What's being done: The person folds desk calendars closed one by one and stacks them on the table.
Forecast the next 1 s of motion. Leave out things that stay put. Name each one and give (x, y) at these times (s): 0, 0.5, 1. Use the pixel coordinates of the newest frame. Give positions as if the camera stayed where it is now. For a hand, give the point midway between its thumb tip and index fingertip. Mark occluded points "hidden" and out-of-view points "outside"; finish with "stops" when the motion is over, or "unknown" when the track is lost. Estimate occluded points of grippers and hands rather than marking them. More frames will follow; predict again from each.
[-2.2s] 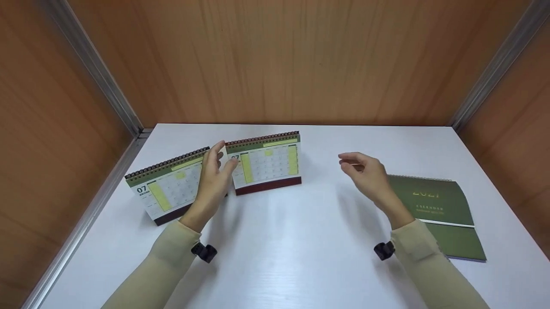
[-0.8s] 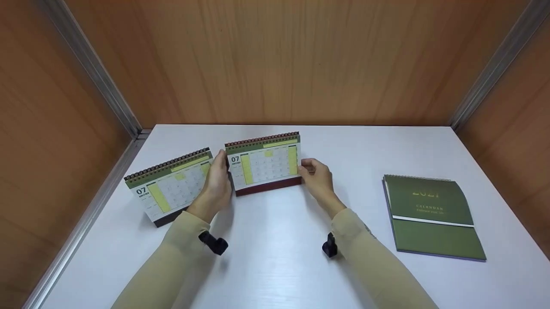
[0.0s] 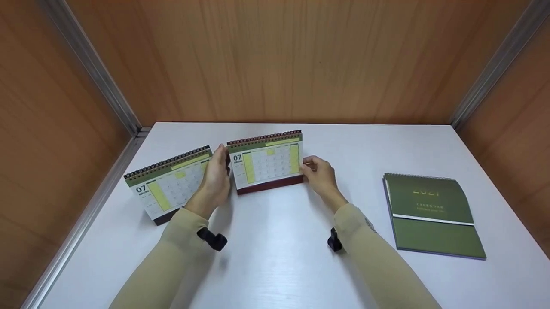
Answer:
left hand: (219, 146) (223, 140) (222, 135)

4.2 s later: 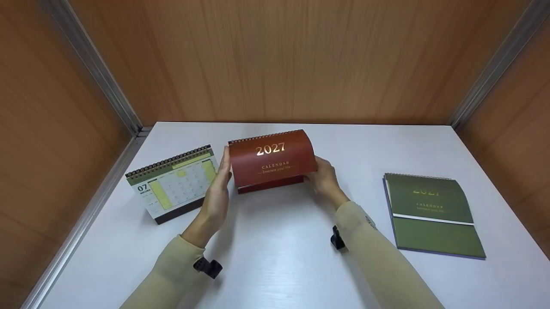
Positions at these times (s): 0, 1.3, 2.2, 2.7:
right hand: (297, 167) (298, 165) (302, 145) (299, 139)

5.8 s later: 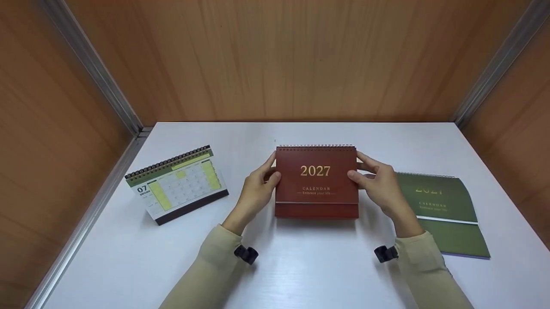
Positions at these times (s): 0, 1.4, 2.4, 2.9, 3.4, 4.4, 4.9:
red 2027 desk calendar: hidden (318, 192) (318, 200) stops

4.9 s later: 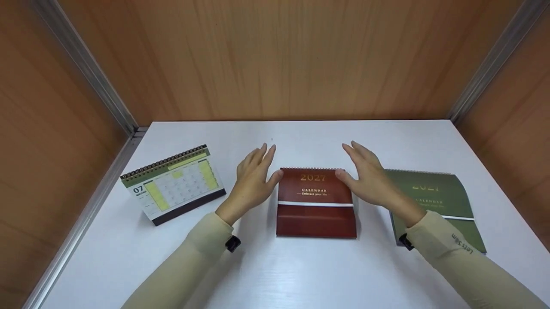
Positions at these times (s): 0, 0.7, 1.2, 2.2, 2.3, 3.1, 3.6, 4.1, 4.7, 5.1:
left hand: (275, 159) (291, 169) (297, 179) (298, 186) stops
right hand: (337, 158) (325, 165) (318, 175) unknown

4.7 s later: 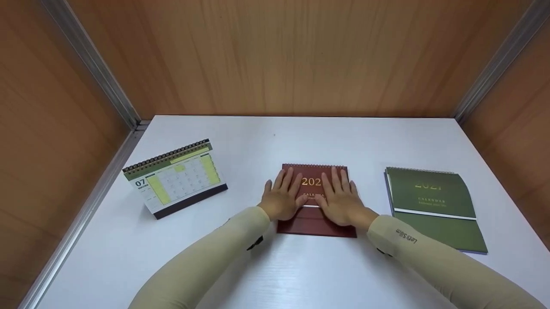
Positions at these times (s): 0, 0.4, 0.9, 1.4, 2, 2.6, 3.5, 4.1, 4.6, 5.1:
red 2027 desk calendar: (316, 200) (316, 200) (316, 200) (316, 200) (316, 200) (317, 200) (317, 197) (326, 190) (350, 187) (377, 188)
left hand: (300, 184) (300, 184) (289, 177) (273, 175) (276, 183) (280, 188) (279, 184) (286, 176) (307, 175) (335, 177)

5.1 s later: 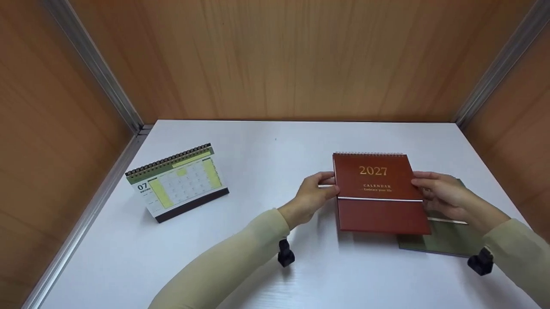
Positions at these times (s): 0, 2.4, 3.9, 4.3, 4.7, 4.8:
red 2027 desk calendar: (378, 193) (437, 212) stops
left hand: (335, 182) (395, 199) (356, 184) (311, 169) (260, 160) (251, 158)

